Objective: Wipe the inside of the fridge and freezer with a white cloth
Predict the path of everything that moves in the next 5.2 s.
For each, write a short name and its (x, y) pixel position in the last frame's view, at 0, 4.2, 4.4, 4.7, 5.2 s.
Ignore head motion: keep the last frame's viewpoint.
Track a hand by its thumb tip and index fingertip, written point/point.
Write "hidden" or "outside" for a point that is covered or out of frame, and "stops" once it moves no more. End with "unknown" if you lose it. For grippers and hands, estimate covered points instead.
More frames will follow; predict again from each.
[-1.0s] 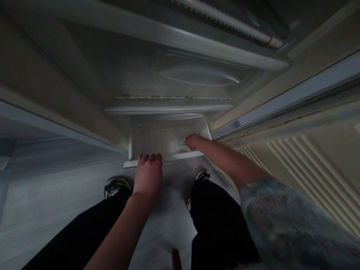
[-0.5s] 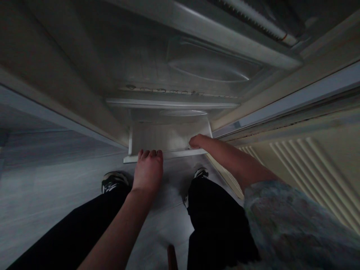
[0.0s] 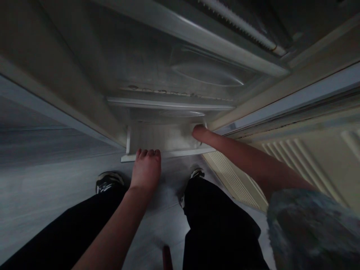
white cloth: (195, 137) outside outside outside outside
clear plastic freezer drawer: (165, 140) outside stops
right hand: (196, 139)/(195, 139) outside/(250, 246) outside outside outside

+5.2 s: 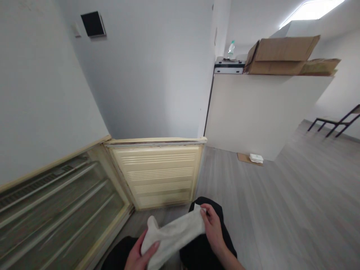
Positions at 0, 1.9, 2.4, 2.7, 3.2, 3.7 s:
white cloth: (172, 235) (161, 151) (205, 160) (194, 160) (194, 169) (166, 160)
left hand: (156, 241)/(152, 230) (168, 151)/(165, 150) (209, 163)/(207, 161) (198, 163)/(198, 162) (202, 178)/(208, 176) (167, 161)/(168, 157)
right hand: (201, 210)/(199, 210) (185, 141)/(187, 145) (190, 147)/(191, 149) unknown

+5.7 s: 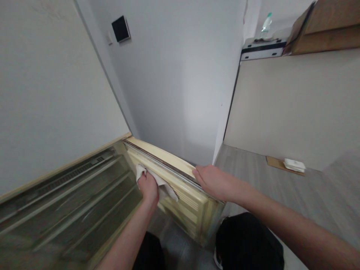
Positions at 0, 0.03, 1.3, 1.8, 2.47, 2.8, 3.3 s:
white cloth: hidden hidden (195, 201) (166, 185) (163, 190) (176, 199) (150, 185)
cream ribbed freezer door: (172, 192) (171, 192) (171, 179) stops
right hand: (196, 177)/(197, 180) (196, 176)/(197, 180) (200, 165)/(204, 170) (201, 162)/(204, 168) stops

